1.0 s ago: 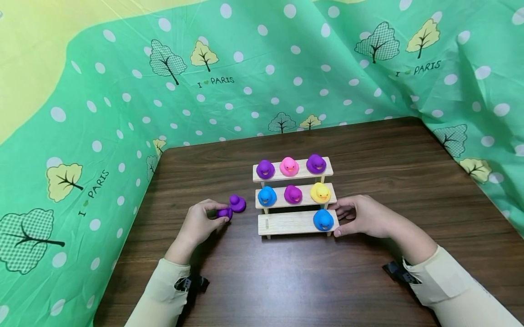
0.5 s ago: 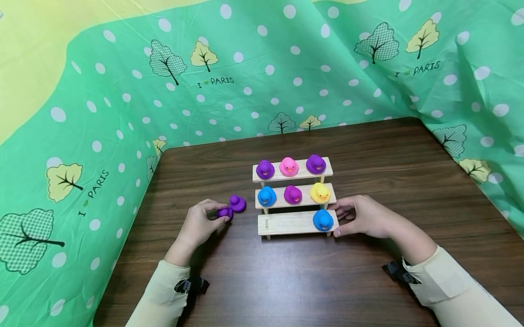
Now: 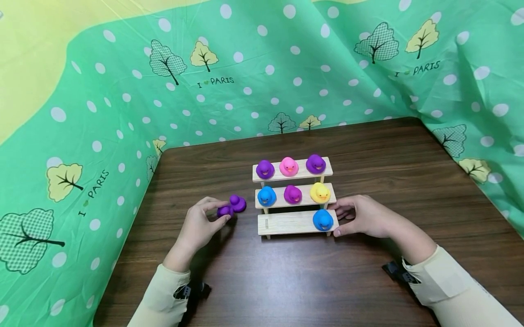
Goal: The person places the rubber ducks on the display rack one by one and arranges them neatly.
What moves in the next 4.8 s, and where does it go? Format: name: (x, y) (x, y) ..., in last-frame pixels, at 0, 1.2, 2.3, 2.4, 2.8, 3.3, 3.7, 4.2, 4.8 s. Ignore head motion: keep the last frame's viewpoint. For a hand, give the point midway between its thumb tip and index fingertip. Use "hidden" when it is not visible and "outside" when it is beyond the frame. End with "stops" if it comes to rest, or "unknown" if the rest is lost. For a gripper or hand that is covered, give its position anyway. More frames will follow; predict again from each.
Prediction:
purple rubber duck: (225, 212) (264, 222) (289, 222) (291, 222) (295, 221) stops
left hand: (236, 212) (274, 225) (300, 224) (302, 224) (307, 224) (308, 224) (308, 224) (308, 224) (295, 224)

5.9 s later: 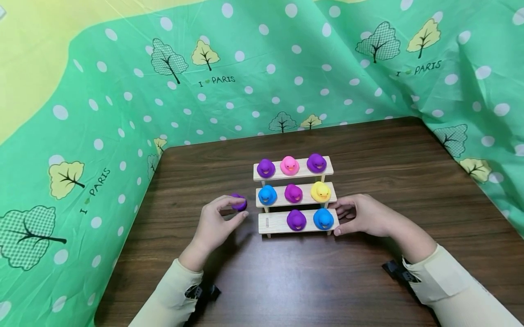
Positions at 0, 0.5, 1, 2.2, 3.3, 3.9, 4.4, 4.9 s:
purple rubber duck: (239, 203) (239, 203) (238, 203) (237, 204) (236, 206) (239, 208) (244, 211) (253, 216)
left hand: (253, 209) (243, 197) (246, 199) (245, 205) (246, 208) (248, 209) (255, 214) (263, 219)

